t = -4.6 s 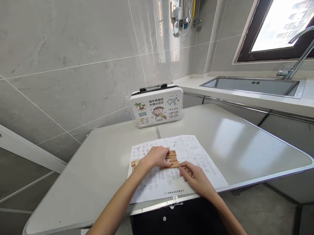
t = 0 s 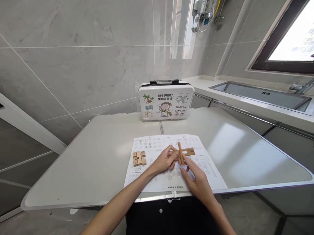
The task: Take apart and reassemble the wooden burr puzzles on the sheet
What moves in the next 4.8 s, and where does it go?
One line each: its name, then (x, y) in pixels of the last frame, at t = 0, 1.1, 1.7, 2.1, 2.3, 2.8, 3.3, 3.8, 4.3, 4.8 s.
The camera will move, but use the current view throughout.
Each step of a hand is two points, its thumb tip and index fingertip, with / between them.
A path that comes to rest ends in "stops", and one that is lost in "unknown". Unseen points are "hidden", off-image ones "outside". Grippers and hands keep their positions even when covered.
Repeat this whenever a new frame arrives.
dark wooden slotted slat: (184, 152) (184, 150) (173, 140) (172, 140) (171, 139) (171, 139) (172, 138) (171, 137) (172, 138) (176, 141)
dark wooden notched slat: (181, 153) (180, 151) (171, 142) (170, 142) (170, 141) (170, 141) (169, 140) (168, 140) (169, 141) (172, 144)
dark wooden notched slat: (173, 158) (173, 158) (176, 159) (178, 161) (180, 161) (187, 157) (178, 148) (174, 145) (176, 144) (177, 147)
left hand: (180, 153)/(178, 156) (179, 151)/(177, 154) (170, 143)/(169, 147) (169, 142)/(169, 146) (169, 142)/(169, 146) (168, 143)/(170, 143) (170, 144)/(174, 145) (170, 145)/(172, 146) (171, 145)/(173, 147) (175, 149)/(177, 154)
right hand: (183, 169)/(182, 154) (186, 168)/(183, 158) (182, 166)/(179, 156) (182, 165)/(182, 161) (182, 165)/(182, 164) (195, 157)/(190, 162) (185, 149)/(182, 146) (181, 148)/(179, 145) (182, 147)/(179, 144) (183, 147)/(180, 147)

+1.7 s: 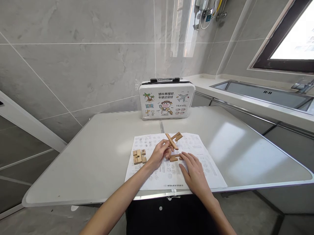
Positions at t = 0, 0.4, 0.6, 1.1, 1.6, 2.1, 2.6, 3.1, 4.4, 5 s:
dark wooden slotted slat: (174, 139) (172, 138) (171, 138) (171, 138) (172, 137) (172, 136) (172, 136) (176, 139) (179, 147) (183, 140)
dark wooden notched slat: (171, 141) (170, 140) (170, 140) (170, 140) (169, 139) (169, 139) (169, 140) (172, 143) (179, 149) (183, 139)
dark wooden notched slat: (176, 157) (178, 159) (180, 160) (187, 155) (178, 147) (174, 144) (176, 143) (177, 145) (178, 150) (182, 139)
left hand: (170, 142)/(169, 146) (170, 141)/(169, 145) (169, 141)/(169, 145) (169, 142)/(170, 142) (170, 143)/(175, 143) (170, 144)/(172, 144) (171, 144)/(173, 146) (175, 148)/(177, 152) (180, 156)/(178, 161) (179, 153)/(182, 157)
right hand: (182, 164)/(179, 154) (182, 164)/(182, 159) (182, 164)/(182, 162) (195, 156)/(190, 160) (186, 148)/(182, 145) (181, 147)/(179, 143) (182, 145)/(179, 143) (183, 146)/(180, 146) (183, 149)/(180, 151) (189, 138)/(186, 140)

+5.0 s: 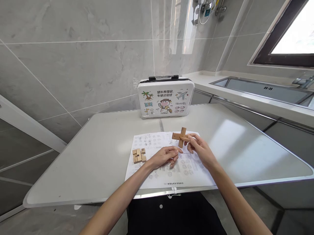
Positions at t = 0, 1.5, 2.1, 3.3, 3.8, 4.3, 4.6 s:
dark wooden slotted slat: (182, 138) (196, 131) stops
dark wooden notched slat: (183, 137) (196, 131) stops
dark wooden notched slat: (181, 137) (196, 131) stops
light wooden notched block: (135, 156) (135, 156) (135, 156) (135, 156) (166, 157) (175, 160) (175, 158)
light wooden notched block: (143, 155) (143, 155) (143, 155) (143, 154) (174, 156) (184, 160) (184, 161)
light wooden notched block: (139, 155) (139, 155) (139, 155) (140, 155) (171, 157) (182, 159) (182, 161)
left hand: (179, 152)/(182, 155) (181, 155)/(182, 154) (182, 157)/(183, 156) (145, 162)/(143, 148) (175, 169)/(176, 151) (185, 175)/(186, 153) (178, 173)/(178, 154)
right hand: (189, 136)/(185, 139) (201, 144)/(202, 143) (190, 160)/(189, 161) (190, 159)/(188, 161) (190, 158)/(188, 161) (186, 162)/(185, 163) (183, 169)/(184, 163)

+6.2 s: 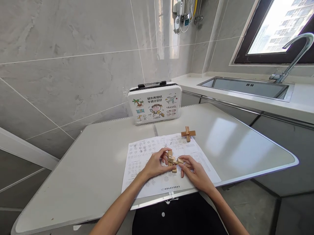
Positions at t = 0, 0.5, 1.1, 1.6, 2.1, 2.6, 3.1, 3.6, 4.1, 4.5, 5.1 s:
light wooden notched block: (170, 158) (175, 162) (176, 164) (176, 164) (174, 162) (166, 150) (167, 152) (167, 154) (167, 156) (168, 157) (170, 156)
light wooden notched block: (176, 161) (176, 162) (176, 160) (176, 161) (175, 160) (167, 149) (168, 151) (167, 152) (166, 153) (167, 155) (170, 154)
light wooden notched block: (174, 168) hidden hidden hidden hidden (175, 166) (177, 161) (172, 155) (171, 156) (172, 157) (171, 154)
left hand: (177, 169)/(172, 151) (181, 175)/(178, 156) (182, 177)/(179, 158) (181, 177)/(179, 158) (181, 177)/(178, 157) (174, 159)/(168, 146) (175, 159)/(170, 147) (174, 159)/(172, 149) (173, 161)/(174, 150) (175, 165)/(175, 153) (176, 168)/(172, 148)
right hand: (180, 164)/(178, 160) (180, 165)/(178, 162) (181, 163)/(179, 161) (182, 163)/(178, 162) (181, 162)/(179, 160) (175, 172)/(174, 158) (177, 167)/(179, 151) (174, 160)/(172, 148) (172, 160)/(170, 150) (172, 161)/(168, 155) (175, 155)/(174, 158)

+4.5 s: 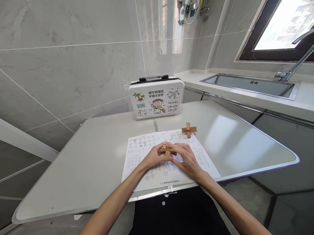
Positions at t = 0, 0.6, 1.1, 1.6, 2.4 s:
light wooden notched block: (167, 151) (170, 151) (171, 150) (178, 135) (178, 134)
light wooden notched block: (166, 149) (169, 149) (169, 149) (178, 134) (178, 134)
light wooden notched block: (172, 151) (170, 149) (171, 150) (179, 134) (178, 133)
left hand: (175, 160)/(175, 148) (175, 163)/(172, 143) (176, 163)/(172, 141) (165, 145)/(162, 139) (165, 147)/(166, 147)
right hand: (171, 156)/(168, 150) (174, 150)/(174, 153) (175, 149)/(180, 158) (182, 133)/(184, 143) (179, 148)/(184, 157)

